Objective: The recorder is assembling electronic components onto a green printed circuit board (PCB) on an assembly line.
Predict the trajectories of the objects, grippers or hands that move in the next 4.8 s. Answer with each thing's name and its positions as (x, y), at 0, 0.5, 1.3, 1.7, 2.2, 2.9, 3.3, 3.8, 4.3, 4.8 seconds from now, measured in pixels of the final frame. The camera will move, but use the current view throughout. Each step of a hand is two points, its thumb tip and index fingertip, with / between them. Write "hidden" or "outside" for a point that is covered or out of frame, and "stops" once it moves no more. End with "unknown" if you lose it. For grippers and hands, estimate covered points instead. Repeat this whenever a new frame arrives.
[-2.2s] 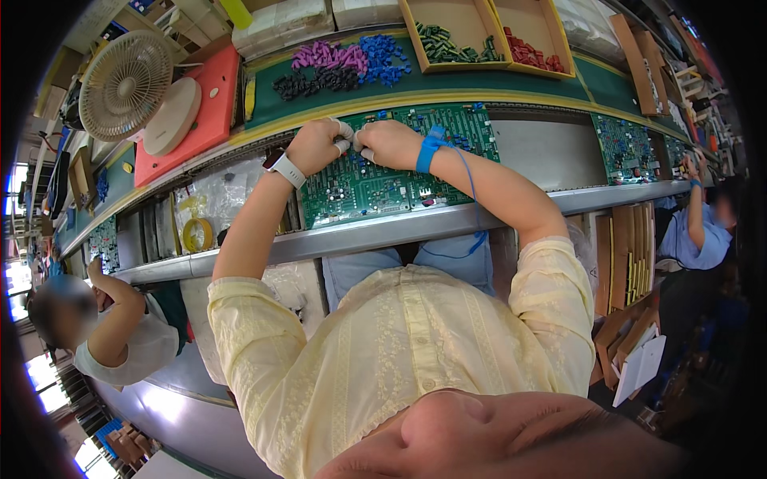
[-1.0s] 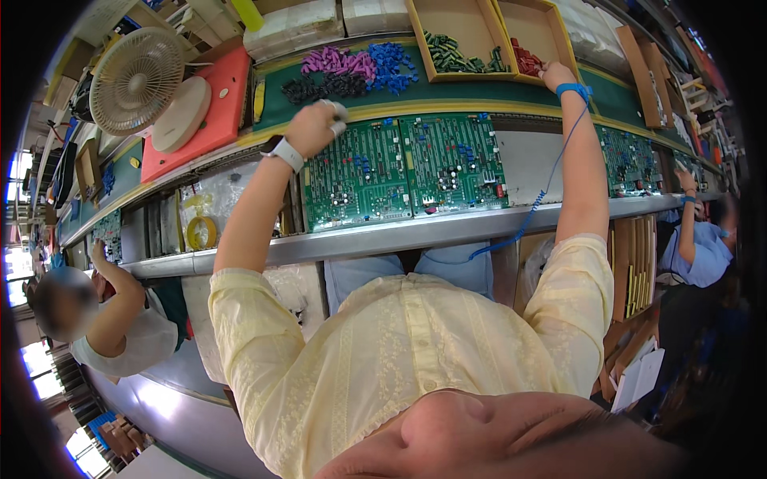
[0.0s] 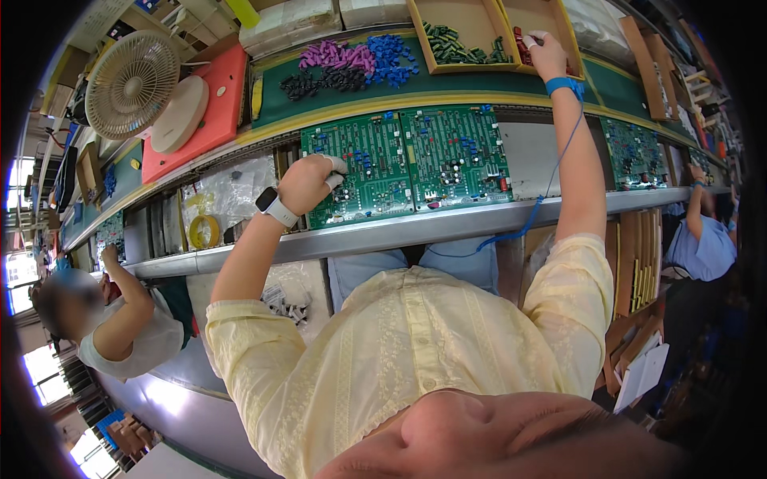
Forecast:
small pink capacitor: hidden hidden hidden hidden hidden (332, 213) (330, 216) (340, 215) (351, 214) (364, 213)
small dark green capacitor: hidden hidden hidden hidden hidden hidden hidden (385, 121) (352, 192) (343, 181)
left hand: (338, 178)/(342, 170) (337, 182)/(345, 175) (307, 66)/(304, 59) (310, 59)/(302, 57) (314, 80)/(311, 70) (323, 218)/(325, 210) (322, 220)/(324, 214) (323, 225)/(328, 214) (341, 200)/(346, 182) (337, 188)/(338, 179)
right hand: (526, 37)/(531, 34) (460, 105)/(455, 90) (420, 196)/(407, 182) (416, 202)/(408, 192) (415, 199)/(410, 192) (469, 50)/(476, 41) (467, 48)/(470, 39) (388, 124)/(381, 114) (357, 190)/(348, 188) (361, 171)/(353, 166)

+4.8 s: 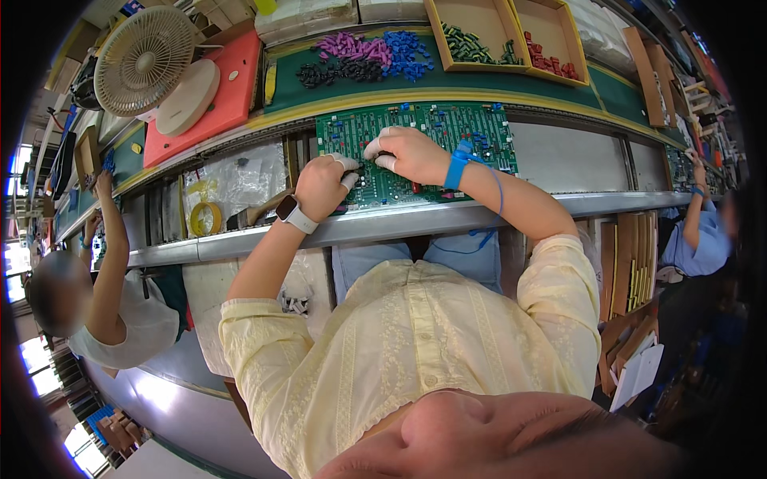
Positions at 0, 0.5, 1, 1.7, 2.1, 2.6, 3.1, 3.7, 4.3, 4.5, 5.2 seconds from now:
small silver heat sink: hidden hidden hidden hidden hidden hidden (585, 263) (493, 185) (440, 170) stops
small silver heat sink: hidden hidden hidden hidden hidden hidden (260, 284) (369, 191) stops
left hand: (352, 178)/(353, 168) (354, 182)/(356, 171) (317, 170)/(315, 149) (352, 200)/(350, 173) (248, 259)/(244, 254) (280, 293)/(272, 292) (267, 276)/(264, 264) (371, 194)/(375, 185) stops
right hand: (379, 161)/(370, 156) (379, 162)/(370, 160) (374, 163)/(367, 164) (588, 193)/(588, 189) (559, 276)/(568, 270) (546, 280)/(552, 276) (581, 262)/(574, 259) (495, 201)/(488, 176) (444, 179)/(436, 160) (444, 178)/(434, 159) (446, 172)/(442, 164)

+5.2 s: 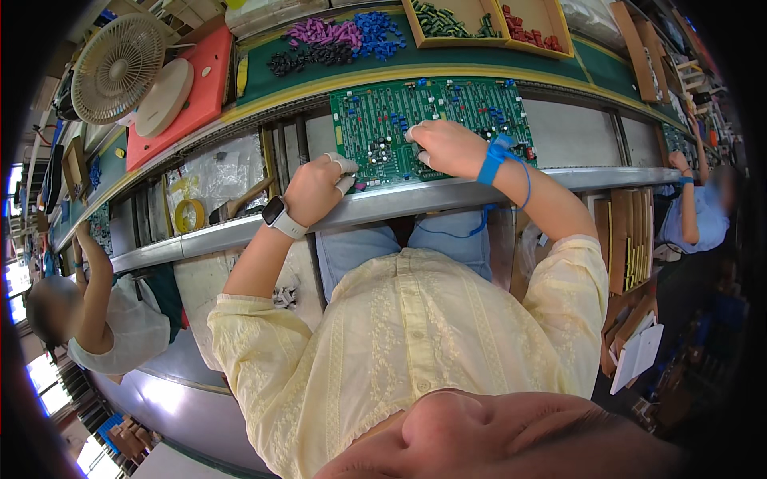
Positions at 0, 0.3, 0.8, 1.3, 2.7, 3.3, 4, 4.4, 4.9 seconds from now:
green printed circuit board: (433, 129) (433, 129) (433, 129) (433, 129) (433, 129) (427, 129) (600, 106) stops
left hand: (349, 179)/(352, 170) (348, 180)/(352, 170) (350, 183)/(354, 172) (345, 186)/(350, 174) (356, 175)/(361, 163) (252, 193)/(252, 178) (254, 172)/(247, 154) (258, 171)/(254, 157) (241, 136)/(242, 124)
right hand: (426, 150)/(421, 142) (426, 152)/(420, 145) (395, 216)/(391, 205) (383, 222)/(378, 211) (336, 225)/(341, 204) (396, 150)/(414, 144) (561, 105)/(569, 112) (528, 106)/(533, 112) (396, 112)/(399, 106)

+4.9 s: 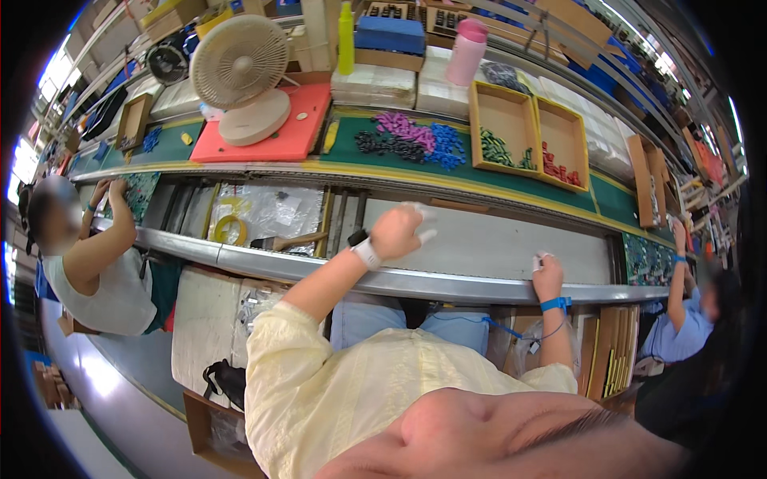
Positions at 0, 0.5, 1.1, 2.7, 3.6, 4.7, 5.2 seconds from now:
green printed circuit board: (132, 195) (132, 195) (132, 195) (276, 232) (408, 236) stops
left hand: (433, 234)/(433, 221) (422, 223)/(422, 216) (379, 222)/(380, 208) (231, 251)/(229, 233) (419, 203)/(421, 197) (424, 232)/(425, 225) (424, 239)/(425, 237)
right hand: (537, 260)/(539, 255) (456, 240)/(454, 232) (463, 260)/(463, 248) (447, 186)/(441, 174) (445, 192)/(440, 187) (438, 245)/(434, 239) (438, 199)/(440, 195)

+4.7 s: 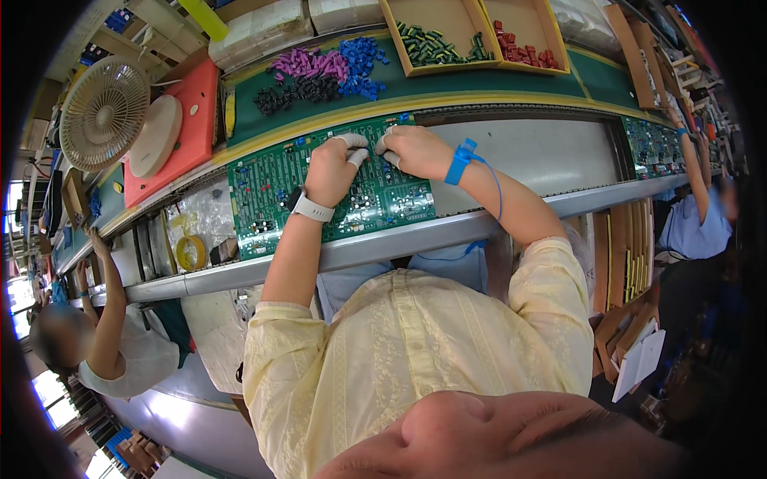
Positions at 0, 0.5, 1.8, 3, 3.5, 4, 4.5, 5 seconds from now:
small red block component: hidden hidden hidden hidden hidden (516, 42) (488, 91) (433, 183)
left hand: (363, 152)/(363, 142) (369, 157)/(369, 155) (314, 94)/(308, 87) (340, 207)/(345, 200) (354, 178)/(359, 172) (353, 181)/(360, 176) (350, 182)/(359, 180) (329, 125)/(336, 113)
right hand: (389, 158)/(382, 152) (373, 103)/(375, 96) (375, 147)/(368, 143) (515, 43)/(518, 38) (515, 47)/(519, 39) (515, 39)/(520, 36) (475, 93)/(468, 82) (441, 190)/(427, 176)

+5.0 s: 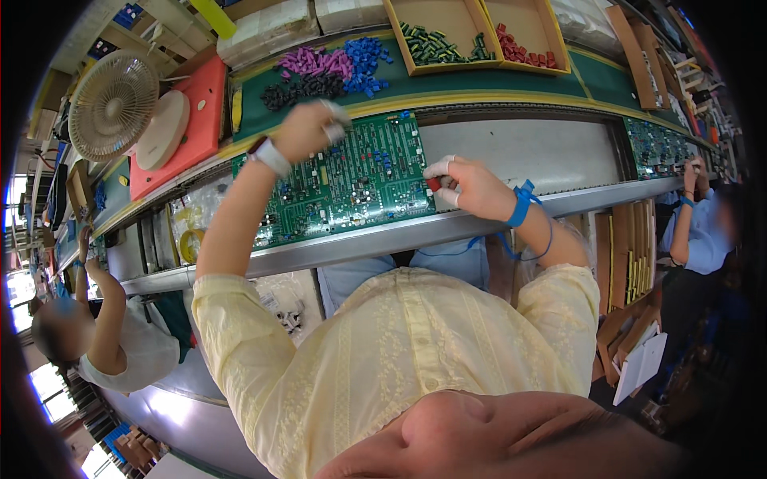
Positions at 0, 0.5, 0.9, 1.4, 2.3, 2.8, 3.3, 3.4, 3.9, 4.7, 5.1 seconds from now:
small dark green capacitor: hidden hidden hidden hidden hidden hidden (383, 135) (376, 148) (341, 170) (361, 184) hidden
small dark green capacitor: hidden hidden hidden hidden hidden hidden (387, 135) (380, 147) (375, 163) (373, 168) (372, 170)
left hand: (335, 128)/(342, 117) (291, 71)/(280, 67) (297, 75)/(296, 65) (338, 216)/(338, 205) (339, 227)/(344, 222) (340, 225)/(346, 210) (363, 156)/(363, 133) (370, 162)/(369, 137) (339, 176)/(335, 165) (356, 188)/(357, 180) (355, 189)/(362, 177)
right hand: (442, 191)/(429, 178) (435, 198)/(433, 189) (433, 199)/(436, 193) (436, 66)/(439, 53) (430, 38)/(431, 27) (429, 35)/(434, 38) (387, 141)/(378, 134) (383, 156)/(373, 150) (381, 167)/(368, 161) (381, 173)/(376, 167) (380, 171)/(376, 168)

